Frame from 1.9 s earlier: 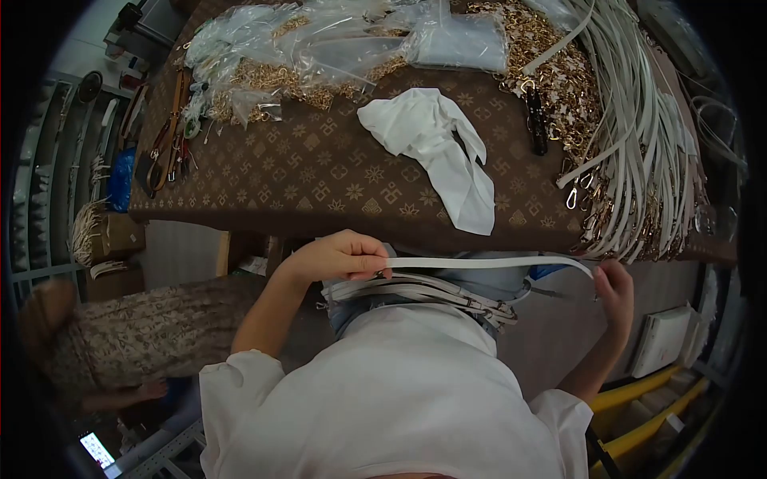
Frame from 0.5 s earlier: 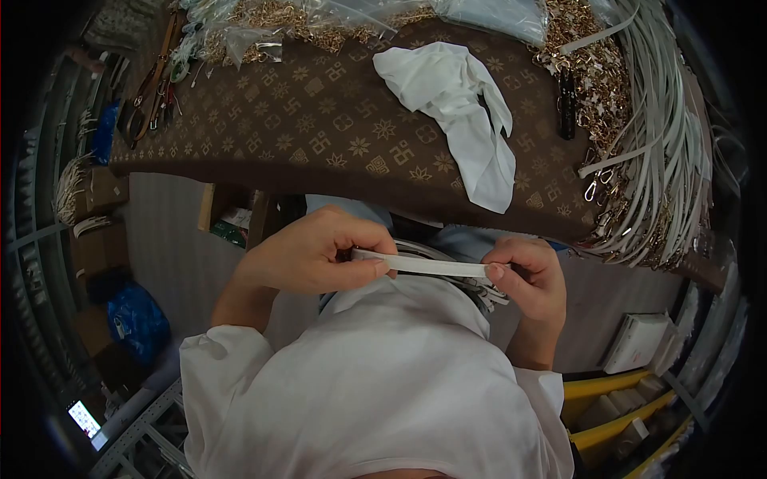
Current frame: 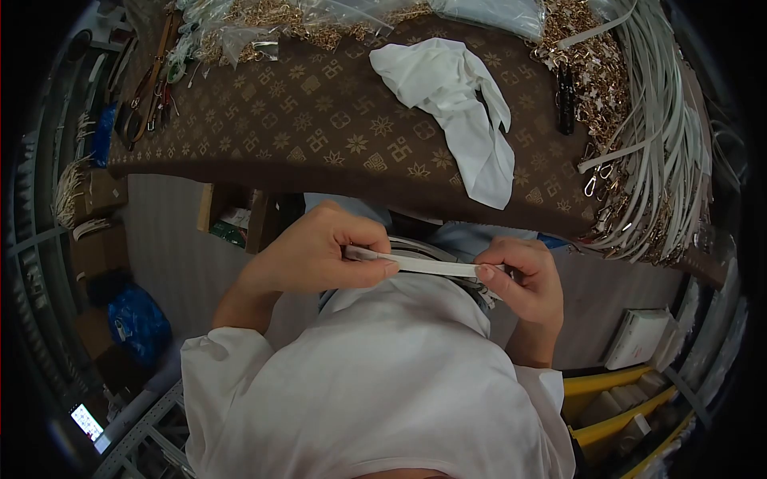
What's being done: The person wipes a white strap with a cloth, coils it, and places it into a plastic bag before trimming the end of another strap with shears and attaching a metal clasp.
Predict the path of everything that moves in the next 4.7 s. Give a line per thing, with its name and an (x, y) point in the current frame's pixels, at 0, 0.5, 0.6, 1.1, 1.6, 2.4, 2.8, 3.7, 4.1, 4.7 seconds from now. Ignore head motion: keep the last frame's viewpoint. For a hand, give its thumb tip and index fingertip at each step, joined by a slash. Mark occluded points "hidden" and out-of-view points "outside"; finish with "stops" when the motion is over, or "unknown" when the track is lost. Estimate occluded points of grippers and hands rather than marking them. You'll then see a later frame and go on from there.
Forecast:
white strap with gold hardware: (429, 266) (423, 264) (429, 246) (429, 237) (417, 251) (401, 172) (413, 192) (417, 211) stops
black thread shears: (564, 98) (564, 98) (564, 98) hidden hidden (567, 89) (607, 131) (454, 237) stops
left hand: (385, 272)/(372, 273) (365, 268)/(364, 265) (369, 251)/(374, 238) (374, 242)/(371, 209) (372, 242)/(371, 224) (389, 195)/(415, 202) (404, 221)/(427, 199) (408, 238)/(421, 228) (412, 240)/(425, 230) (416, 237)/(428, 231)
right hand: (479, 271)/(480, 272) (476, 281)/(476, 270) (478, 265)/(480, 251) (491, 248)/(501, 236) (466, 276)/(468, 264) (565, 95)/(582, 89) (591, 129)/(593, 123) (452, 252)/(451, 214) (457, 253)/(454, 215) (459, 250)/(460, 216)

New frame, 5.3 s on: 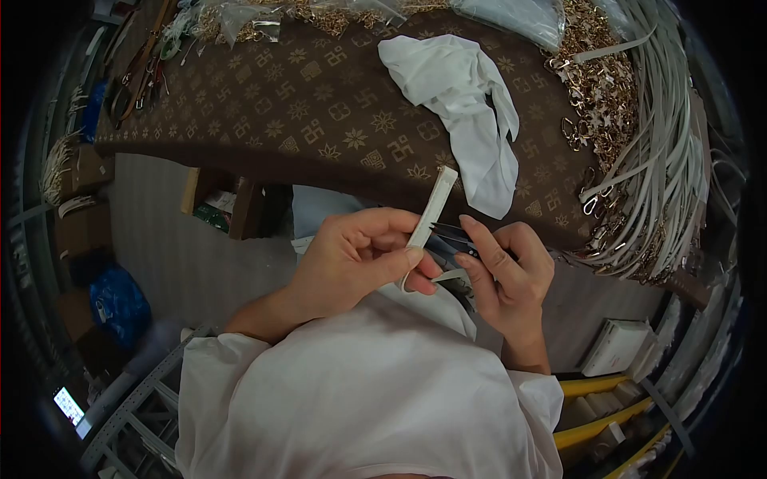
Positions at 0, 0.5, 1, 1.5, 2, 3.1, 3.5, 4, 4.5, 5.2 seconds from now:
white strap with gold hardware: (425, 224) (426, 224) (398, 205) (407, 246) (341, 155) (468, 238) (437, 234) (444, 219) (358, 165) (379, 166)
black thread shears: (461, 241) (459, 240) (568, 147) stops
left hand: (414, 254)/(433, 235) (412, 256)/(433, 234) (407, 225)/(413, 217) (311, 161)/(299, 129) (210, 166)/(269, 164) (453, 256)/(465, 228) (380, 204)/(408, 262) (453, 287)/(460, 230) (242, 112)/(262, 222) (425, 232)/(426, 149)
right hand: (460, 256)/(469, 218) (458, 257)/(467, 222) (545, 172)/(579, 146) (467, 257)/(464, 263) (429, 255)/(425, 237) (484, 305)/(496, 288) (467, 266)/(470, 252) (466, 281)/(462, 290) (488, 241)/(492, 225) (423, 288)/(416, 293)

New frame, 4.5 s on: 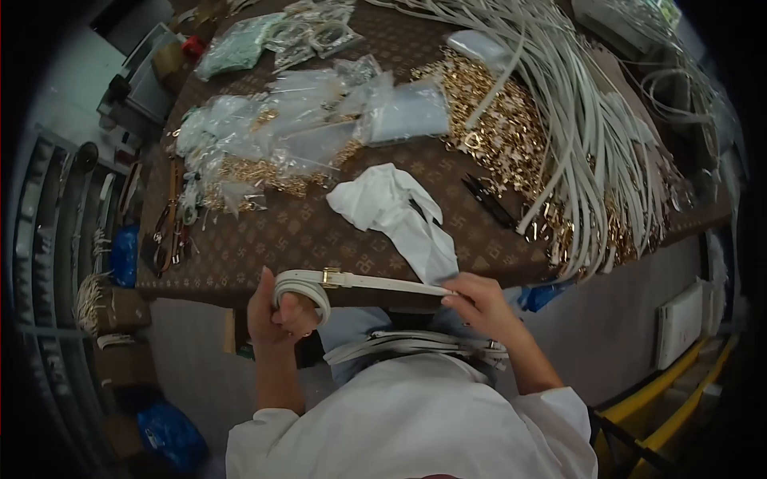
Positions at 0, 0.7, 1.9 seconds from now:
white strap with gold hardware: (326, 281) (340, 279) (350, 315)
left hand: (255, 265)/(278, 322) (376, 309)/(360, 259) (384, 342)/(355, 315)
right hand: (444, 302)/(443, 290) (399, 349)/(401, 356) (430, 336)/(416, 339)

